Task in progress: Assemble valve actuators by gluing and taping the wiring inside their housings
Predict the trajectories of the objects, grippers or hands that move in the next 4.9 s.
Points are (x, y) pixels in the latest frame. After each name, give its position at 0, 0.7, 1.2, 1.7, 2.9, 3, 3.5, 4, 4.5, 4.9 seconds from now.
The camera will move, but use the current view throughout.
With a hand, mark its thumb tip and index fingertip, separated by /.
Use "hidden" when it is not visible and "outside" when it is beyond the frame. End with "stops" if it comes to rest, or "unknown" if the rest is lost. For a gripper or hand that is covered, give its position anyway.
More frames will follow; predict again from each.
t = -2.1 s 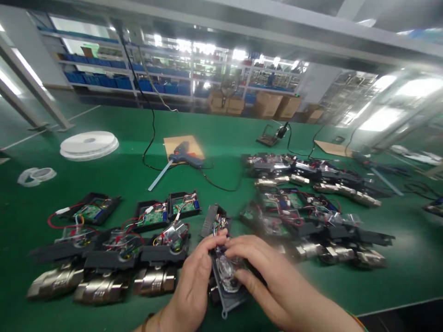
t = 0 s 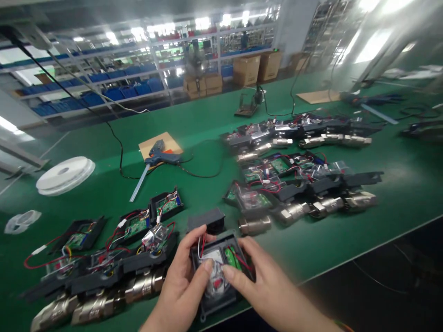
right hand: (224, 267)/(224, 250) (223, 277)/(223, 248) (228, 267)/(222, 247) (230, 281)/(221, 240) (242, 263)/(245, 225) (243, 275)/(248, 239) (219, 294)/(214, 276) (216, 294)/(213, 274) (218, 290)/(213, 270) (213, 292)/(210, 270)

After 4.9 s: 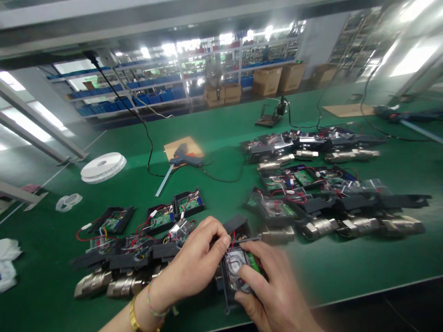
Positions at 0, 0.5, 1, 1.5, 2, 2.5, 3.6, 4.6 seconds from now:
valve actuator with open dark housing and green battery: (239, 266) (235, 268) (232, 269) (232, 269) (231, 269) (229, 273) (232, 269) (225, 258)
left hand: (229, 235)/(225, 250) (223, 235)/(218, 251) (211, 245)/(214, 251) (222, 251)/(230, 251) (219, 254)/(222, 258) (225, 251)/(224, 254) (223, 254)/(223, 258) (215, 240)/(218, 252)
right hand: (241, 288)/(236, 269) (235, 295)/(231, 274) (230, 299)/(227, 278) (228, 296)/(226, 277) (231, 295)/(227, 276) (241, 260)/(230, 249) (230, 240)/(224, 250) (220, 236)/(229, 243)

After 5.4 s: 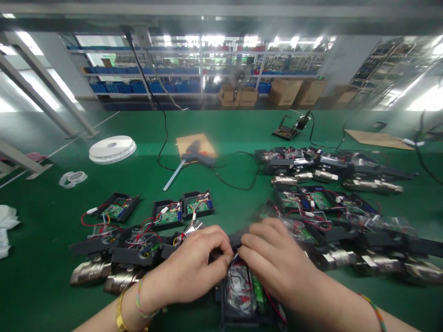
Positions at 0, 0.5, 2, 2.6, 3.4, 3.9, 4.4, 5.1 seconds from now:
left hand: (228, 258)/(228, 267) (228, 249)/(224, 257) (224, 265)/(229, 268) (205, 269)/(214, 261) (234, 278)/(232, 285) (234, 269)/(232, 268) (225, 267)/(215, 262) (248, 263)/(235, 263)
right hand: (250, 256)/(242, 260) (245, 302)/(242, 291) (237, 301)/(238, 296) (243, 304)/(238, 299) (244, 307)/(234, 301) (260, 298)/(251, 285) (246, 304)/(240, 297) (244, 308)/(241, 292)

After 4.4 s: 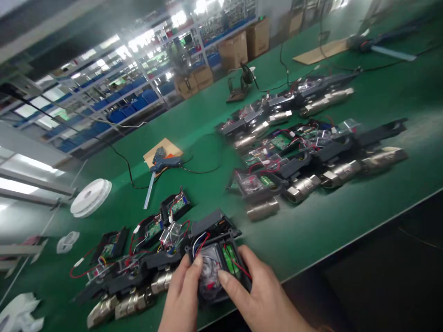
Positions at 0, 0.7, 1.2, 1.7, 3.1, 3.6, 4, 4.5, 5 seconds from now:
valve actuator with open dark housing and green battery: (217, 262) (217, 253) (218, 251) (218, 253) stops
left hand: (198, 249)/(199, 247) (207, 236)/(209, 240) (206, 237)/(209, 240) (210, 238)/(210, 232) (205, 264)/(214, 255) (202, 257)/(214, 257) stops
right hand: (221, 270)/(223, 265) (223, 273)/(223, 261) (218, 274)/(220, 255) (215, 278)/(218, 250) (216, 281)/(222, 248) (215, 278)/(222, 244) (214, 275)/(220, 247) (212, 280)/(218, 246) (214, 281)/(220, 249)

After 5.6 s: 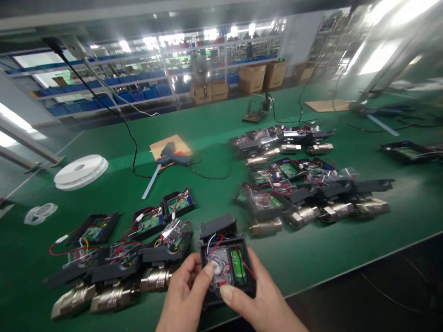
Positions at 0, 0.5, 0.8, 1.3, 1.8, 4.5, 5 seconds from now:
valve actuator with open dark housing and green battery: (225, 261) (223, 261) (224, 259) (224, 260) (223, 249) (231, 211) (229, 211)
left hand: (216, 259)/(217, 264) (214, 257)/(212, 255) (214, 252)/(211, 250) (215, 252)/(209, 248) (218, 241)/(215, 257) (225, 198)/(222, 214) (223, 198)/(221, 216)
right hand: (222, 288)/(223, 253) (234, 286)/(228, 257) (234, 279)/(229, 257) (231, 268)/(228, 256) (230, 248)/(225, 244) unknown

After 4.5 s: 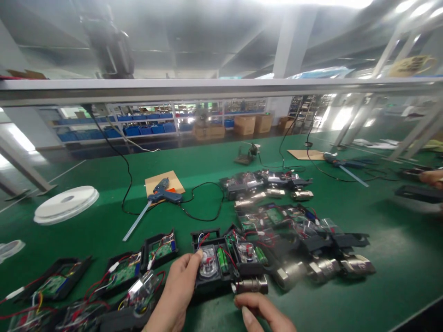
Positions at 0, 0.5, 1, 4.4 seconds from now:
valve actuator with open dark housing and green battery: (212, 263) (210, 263) (207, 263) (201, 259)
left hand: (207, 248)/(204, 266) (205, 247)/(202, 269) (204, 247)/(201, 270) (138, 273)/(139, 256)

